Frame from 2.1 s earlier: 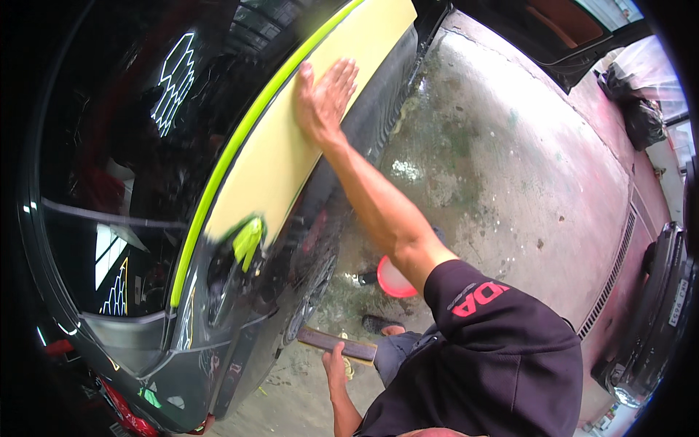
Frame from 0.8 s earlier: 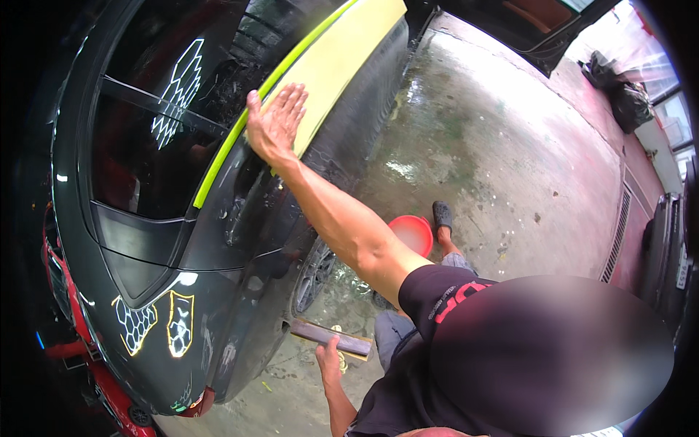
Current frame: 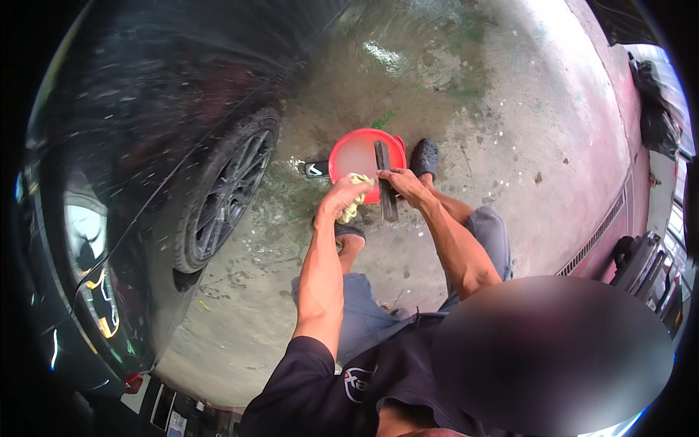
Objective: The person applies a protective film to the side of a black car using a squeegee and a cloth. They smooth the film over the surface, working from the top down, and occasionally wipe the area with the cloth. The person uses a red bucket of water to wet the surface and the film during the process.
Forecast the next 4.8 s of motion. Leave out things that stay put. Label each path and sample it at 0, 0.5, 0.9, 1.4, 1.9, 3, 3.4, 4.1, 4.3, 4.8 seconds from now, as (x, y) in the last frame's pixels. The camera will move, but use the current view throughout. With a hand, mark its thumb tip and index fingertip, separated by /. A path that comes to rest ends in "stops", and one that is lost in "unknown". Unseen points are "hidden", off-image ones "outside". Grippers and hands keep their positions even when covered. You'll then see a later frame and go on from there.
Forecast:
dark rectangular sanding block: (386, 180) (384, 179) (348, 133) hidden hidden hidden hidden hidden hidden hidden
pale yellow cloth: (354, 194) (362, 173) (335, 89) hidden hidden hidden hidden hidden hidden hidden
left hand: (372, 185)/(367, 181) (356, 155)/(357, 156) (350, 117)/(336, 85) unknown
right hand: (377, 175)/(379, 179) (375, 158)/(371, 162) (342, 121)/(354, 108) unknown

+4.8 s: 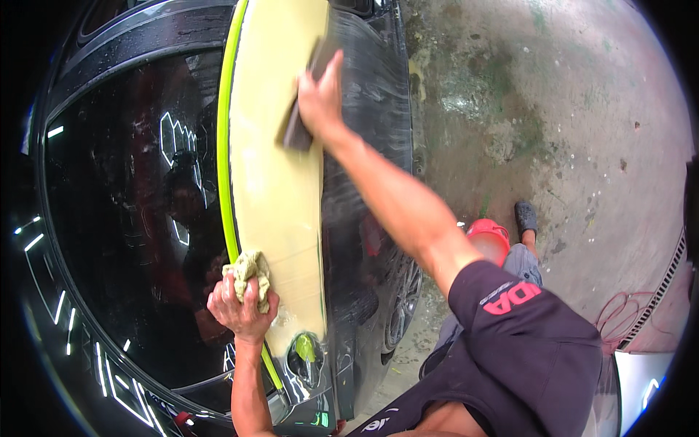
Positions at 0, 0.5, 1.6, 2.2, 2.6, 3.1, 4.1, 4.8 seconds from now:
dark rectangular sanding block: (307, 95) (321, 14) (310, 120) (317, 73) (311, 66) (294, 73) (314, 156) (312, 74)
pale yellow cloth: (249, 276) (251, 276) (251, 274) (252, 264) (251, 268) (252, 269) (252, 263) (255, 283)
right hand: (301, 71)/(340, 53) outside (303, 97)/(341, 75) (312, 49)/(351, 35) (306, 40)/(347, 27) (294, 34)/(324, 17) (304, 135)/(339, 100) (303, 52)/(335, 27)

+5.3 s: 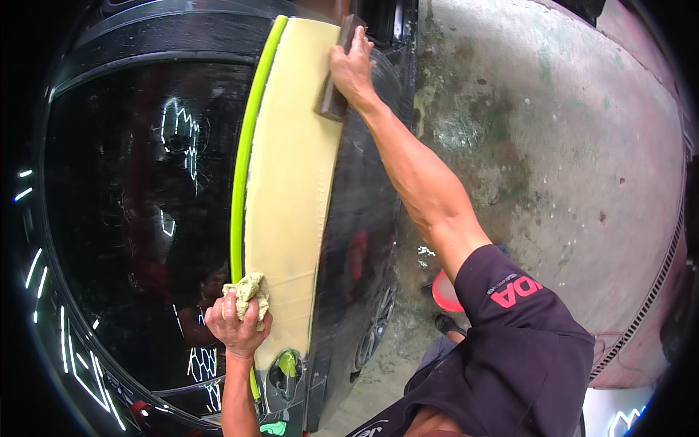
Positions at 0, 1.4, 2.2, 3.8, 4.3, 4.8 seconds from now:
dark rectangular sanding block: (342, 68) (301, 55) (295, 78) (309, 58) (290, 134) (268, 226)
pale yellow cloth: (250, 296) (255, 288) (254, 294) (253, 280) (255, 286) (229, 170)
left hand: (259, 309)/(253, 299) (264, 305)/(257, 295) (263, 306)/(256, 298) (260, 298)/(261, 281) (266, 290)/(252, 289) (239, 175)/(211, 165)
right hand: (328, 47)/(362, 26) (286, 43)/(324, 13) (279, 61)/(315, 26) (295, 28)/(329, 2) (271, 116)/(302, 74) (245, 216)/(265, 171)

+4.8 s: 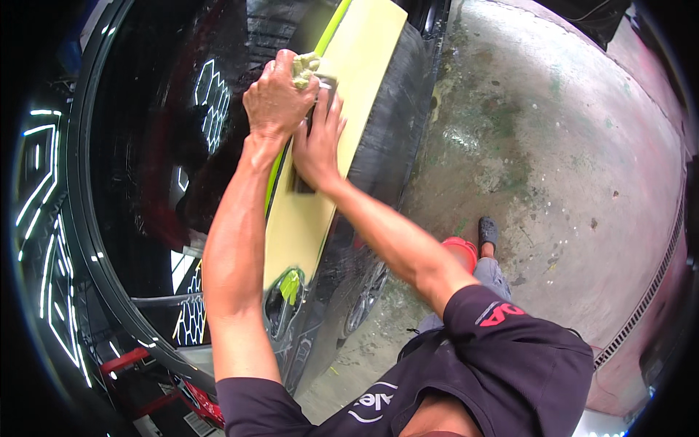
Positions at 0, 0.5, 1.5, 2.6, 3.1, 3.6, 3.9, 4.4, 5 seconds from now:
dark rectangular sanding block: (315, 133) (347, 46) (369, 22) (372, 14) (325, 116) (327, 101) (344, 74) (324, 113) (360, 63)
pale yellow cloth: (305, 70) (275, 217) (283, 211) (280, 215) (278, 212) (275, 217) (277, 213) (274, 217) (271, 219)
left hand: (312, 76)/(291, 62) (279, 223)/(274, 215) (286, 217)/(282, 211) (283, 222)/(279, 217) (283, 218)/(277, 212) (279, 224)/(273, 216) (281, 221)/(277, 213) (279, 224)/(274, 215) (276, 227)/(272, 218)
right hand: (296, 122)/(326, 87) (337, 30)/(367, 10) (362, 4)/outside outside (315, 100)/(345, 71) (312, 88)/(339, 58) (332, 64)/(344, 42) (309, 101)/(336, 71) (354, 43)/(382, 28)

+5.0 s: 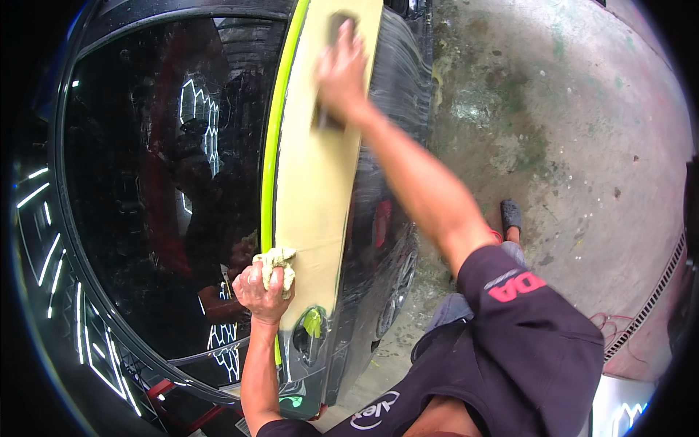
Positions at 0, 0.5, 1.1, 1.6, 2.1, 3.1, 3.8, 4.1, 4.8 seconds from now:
dark rectangular sanding block: (335, 73) (347, 8) (322, 59) (350, 60) (357, 80) (295, 261) (295, 263) (298, 258) (305, 258)
pale yellow cloth: (277, 268) (283, 252) (280, 267) (279, 261) (282, 257) (280, 324) (286, 336) stops
left hand: (285, 272)/(278, 268) (291, 258)/(283, 254) (287, 271)/(280, 267) (285, 266)/(277, 262) (286, 260)/(279, 254) (286, 326)/(282, 325) (288, 339)/(286, 338) stops
right hand: (322, 52)/(352, 25) outside (307, 37)/(326, 14) (341, 33)/(368, 14) (353, 44)/(381, 19) (281, 242)/(304, 204) (285, 240)/(314, 207) (298, 237)/(330, 207) (308, 242)/(343, 211)

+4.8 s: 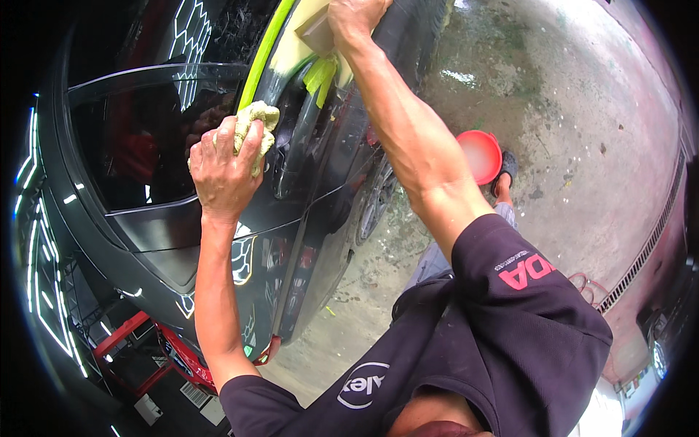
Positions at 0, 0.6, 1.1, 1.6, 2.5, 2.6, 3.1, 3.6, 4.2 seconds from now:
dark rectangular sanding block: (323, 26) (308, 25) (298, 38) outside (314, 23) (311, 11) outside outside outside
pale yellow cloth: (256, 129) (258, 125) (256, 128) (259, 126) (258, 123) (257, 99) (256, 120) (263, 114) (261, 101)
left hand: (252, 147)/(258, 119) (255, 145)/(259, 117) (254, 146)/(258, 120) (256, 144)/(260, 117) (257, 140)/(259, 107) (258, 126)/(260, 92) (262, 133)/(257, 110) (264, 132)/(259, 109) (267, 110)/(262, 82)

